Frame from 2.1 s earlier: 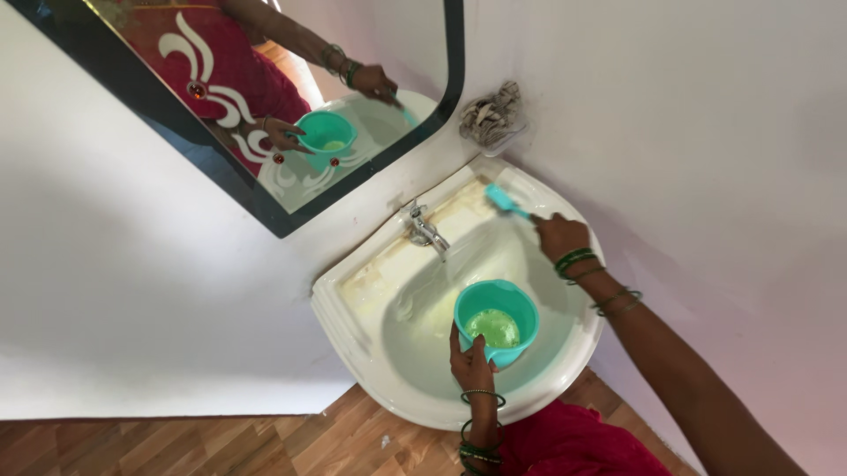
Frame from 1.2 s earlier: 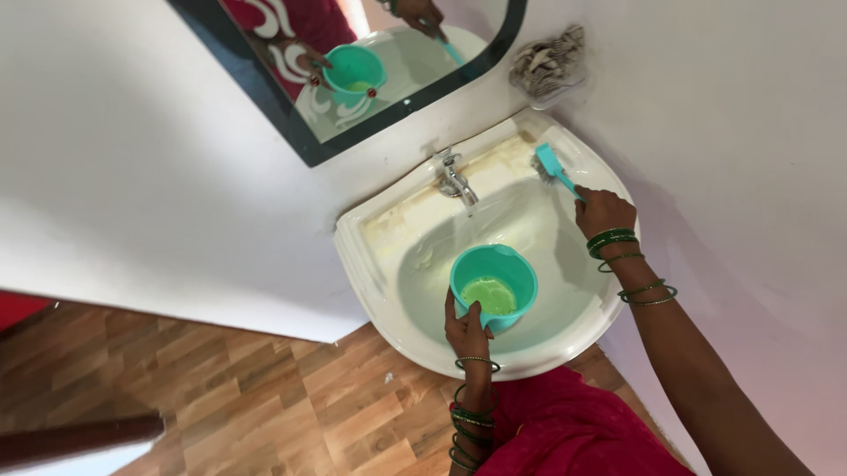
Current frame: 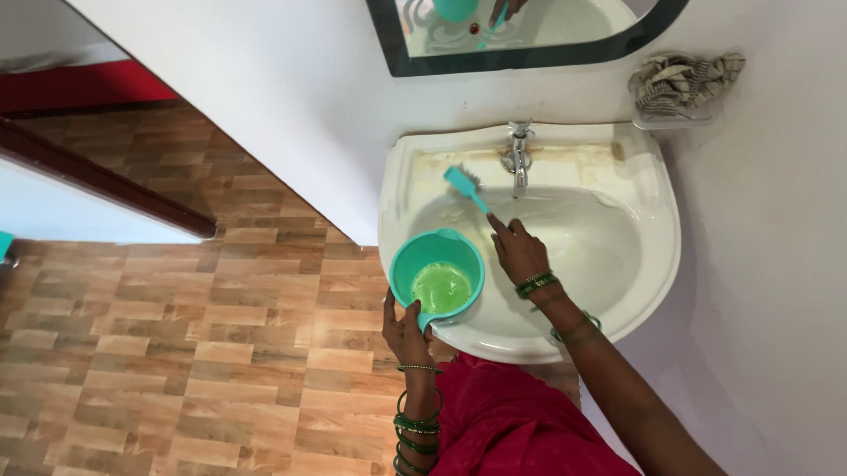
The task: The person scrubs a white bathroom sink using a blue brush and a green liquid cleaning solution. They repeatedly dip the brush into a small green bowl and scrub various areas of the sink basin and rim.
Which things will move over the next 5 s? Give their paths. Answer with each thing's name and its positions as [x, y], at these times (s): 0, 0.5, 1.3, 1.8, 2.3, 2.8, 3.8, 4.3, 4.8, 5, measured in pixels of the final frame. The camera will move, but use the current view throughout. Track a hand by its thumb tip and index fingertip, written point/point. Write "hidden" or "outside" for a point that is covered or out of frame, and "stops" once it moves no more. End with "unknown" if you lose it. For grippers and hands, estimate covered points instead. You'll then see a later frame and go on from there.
teal plastic mug: [437, 275] [442, 285] [420, 282] [438, 276] [440, 273] [448, 272] [460, 273] [469, 271] stops
blue scrub brush: [472, 194] [503, 175] [429, 224] [455, 204] [517, 215] [464, 214] [514, 206] [544, 210] [518, 204] [562, 207]
left hand: [417, 303]/[397, 284] [421, 312]/[399, 293] [404, 314]/[379, 298] [420, 309]/[395, 291] [421, 304]/[398, 285] [428, 301]/[405, 282] [439, 299]/[416, 279] [448, 296]/[424, 277] stops
right hand: [495, 238]/[491, 215] [512, 200]/[514, 190] [462, 255]/[455, 244] [482, 230]/[477, 218] [550, 230]/[545, 221] [495, 226]/[493, 215] [542, 223]/[545, 211] [571, 228]/[576, 220] [546, 217]/[552, 212] [586, 221]/[594, 217]

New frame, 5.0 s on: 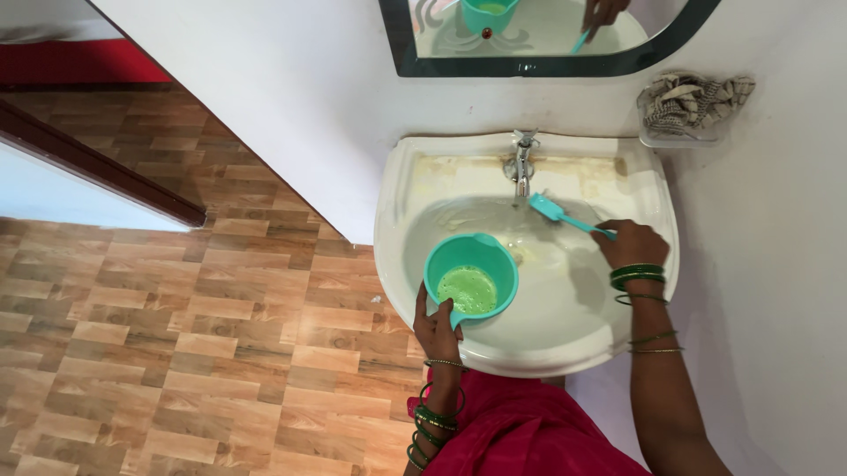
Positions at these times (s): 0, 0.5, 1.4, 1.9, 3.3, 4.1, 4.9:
teal plastic mug: [470, 276] [465, 273] [447, 270] [432, 263] [445, 261] [448, 271] [446, 273]
blue scrub brush: [566, 218] [480, 225] [541, 244] [488, 252] [558, 246] [560, 257] [567, 251]
left hand: [448, 301]/[424, 279] [442, 298]/[419, 277] [428, 297]/[400, 276] [418, 298]/[392, 281] [429, 293]/[401, 271] [431, 305]/[404, 284] [431, 305]/[402, 285]
right hand: [590, 234]/[598, 230] [509, 236]/[512, 230] [560, 252]/[569, 253] [504, 259]/[508, 257] [581, 267]/[580, 270] [578, 280]/[577, 282] [581, 278]/[582, 277]

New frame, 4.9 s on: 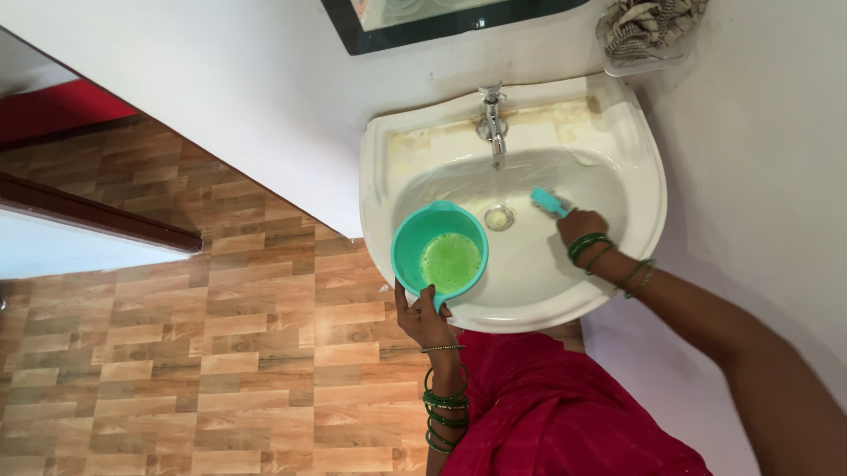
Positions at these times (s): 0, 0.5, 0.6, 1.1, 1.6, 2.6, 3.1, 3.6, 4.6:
teal plastic mug: [439, 251] [433, 249] [435, 250] [437, 251] [464, 245] [469, 249] [464, 244] [470, 248] [460, 253]
blue scrub brush: [557, 208] [491, 250] [525, 218] [489, 262] [568, 166] [589, 155] [577, 169] [557, 190] [540, 172]
left hand: [430, 286]/[398, 272] [424, 286]/[393, 273] [425, 287]/[395, 273] [428, 287]/[399, 271] [452, 277]/[420, 261] [453, 279]/[423, 260] [449, 271]/[421, 253] [452, 275]/[425, 256] [445, 282]/[416, 264]
right hand: [577, 231]/[577, 229] [504, 253]/[509, 256] [546, 231]/[546, 233] [503, 264]/[509, 266] [605, 176]/[592, 170] [629, 169]/[622, 158] [615, 174]/[611, 168] [595, 194]/[592, 191] [579, 187]/[579, 175]

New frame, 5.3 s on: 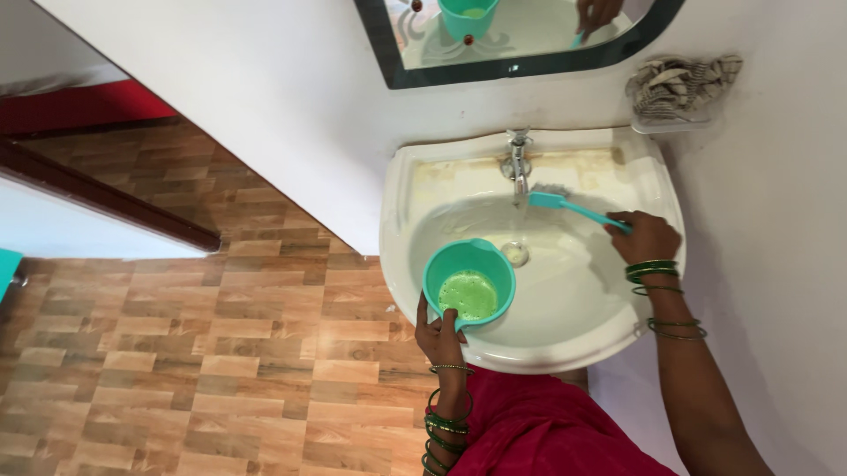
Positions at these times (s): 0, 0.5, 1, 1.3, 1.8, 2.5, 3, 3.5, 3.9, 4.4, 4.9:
teal plastic mug: [468, 283] [465, 285] [450, 288] [452, 291] [451, 288] [447, 280] [448, 283] [445, 285] [454, 284] [465, 286] [470, 286]
blue scrub brush: [569, 205] [474, 219] [490, 209] [479, 213] [463, 216] [468, 216] [472, 217] [491, 215] [474, 218] [471, 220] [467, 220]
left hand: [451, 310]/[424, 288] [449, 312]/[422, 292] [435, 320]/[407, 302] [437, 321]/[410, 303] [436, 318]/[408, 300] [430, 307]/[402, 291] [429, 310]/[403, 292] [427, 310]/[401, 294] [437, 313]/[414, 297] [443, 309]/[424, 294] [449, 309]/[430, 288]
right hand: [607, 227]/[610, 216] [508, 232]/[506, 223] [521, 225]/[521, 214] [509, 232]/[509, 221] [492, 235]/[492, 225] [497, 236]/[498, 228] [502, 238]/[504, 229] [517, 237]/[519, 228] [503, 241]/[503, 232] [500, 241]/[500, 233] [496, 240]/[496, 231]

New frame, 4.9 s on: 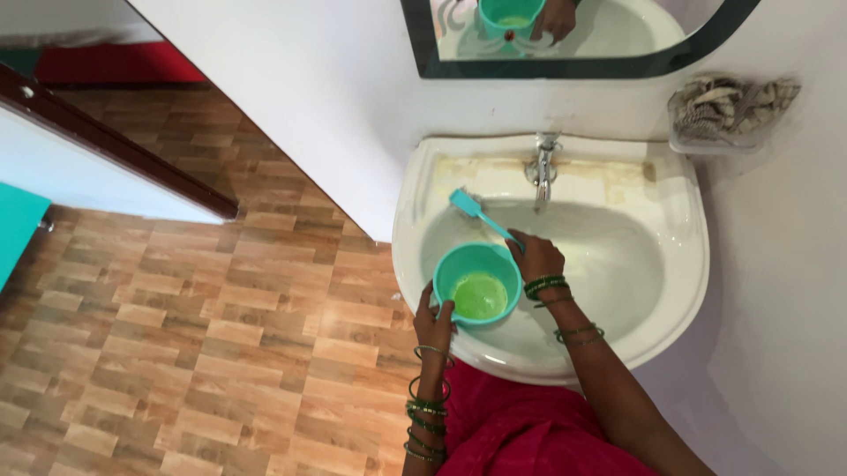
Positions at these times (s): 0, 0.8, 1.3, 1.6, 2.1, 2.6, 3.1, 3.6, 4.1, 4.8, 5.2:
teal plastic mug: [476, 284] [476, 284] [475, 286] [478, 285] [456, 278] [443, 275] [431, 281] [421, 278] [421, 273] [426, 276] [427, 280]
blue scrub brush: [482, 217] [503, 213] [488, 215] [527, 214] [466, 219] [461, 203] [456, 177] [517, 207] [499, 207] [472, 198] [482, 176]
left hand: [452, 304]/[435, 280] [452, 303]/[435, 278] [449, 306]/[431, 281] [452, 306]/[435, 281] [433, 304]/[409, 279] [414, 292]/[395, 268] [397, 292]/[389, 269] [389, 286]/[377, 261] [387, 284]/[379, 260] [391, 284]/[384, 261] [394, 286]/[384, 261]
right hand: [509, 241]/[511, 231] [532, 236]/[535, 227] [516, 236]/[519, 228] [551, 238]/[555, 229] [496, 238]/[495, 234] [487, 214]/[489, 215] [472, 193]/[478, 200] [529, 238]/[533, 228] [508, 246]/[516, 231] [492, 218]/[495, 222] [505, 192]/[510, 195]

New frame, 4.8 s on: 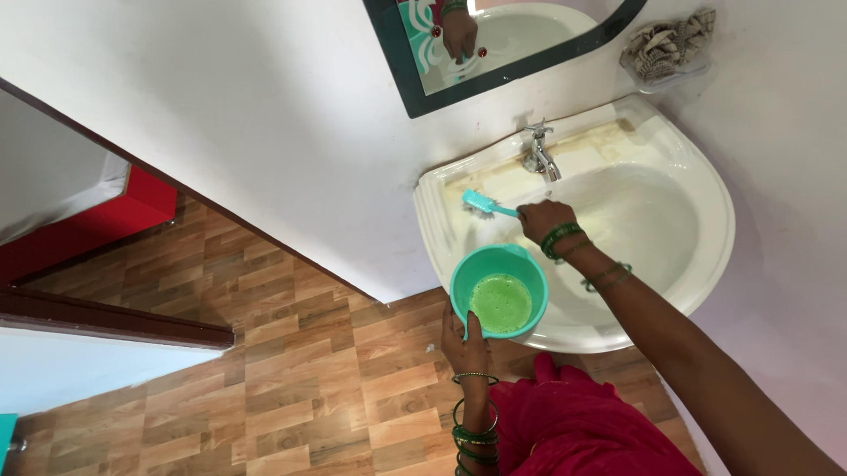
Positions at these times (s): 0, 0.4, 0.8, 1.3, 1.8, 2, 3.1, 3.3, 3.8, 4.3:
teal plastic mug: [499, 291] [502, 294] [508, 284] [516, 272] [510, 270] stops
blue scrub brush: [494, 208] [487, 187] [528, 161] [486, 172] [491, 194] [512, 183] [519, 162] [499, 169] [519, 157] [506, 189]
left hand: [472, 313]/[450, 296] [475, 314]/[450, 296] [484, 305]/[459, 290] [496, 297]/[470, 286] [494, 295]/[466, 287] stops
right hand: [521, 217]/[523, 220] [515, 192]/[518, 194] [553, 173]/[556, 172] [513, 168]/[518, 168] [523, 182]/[519, 180] [543, 168]/[543, 165] [548, 157]/[546, 154] [530, 163]/[523, 161] [546, 160]/[548, 156] [541, 196]/[527, 182]

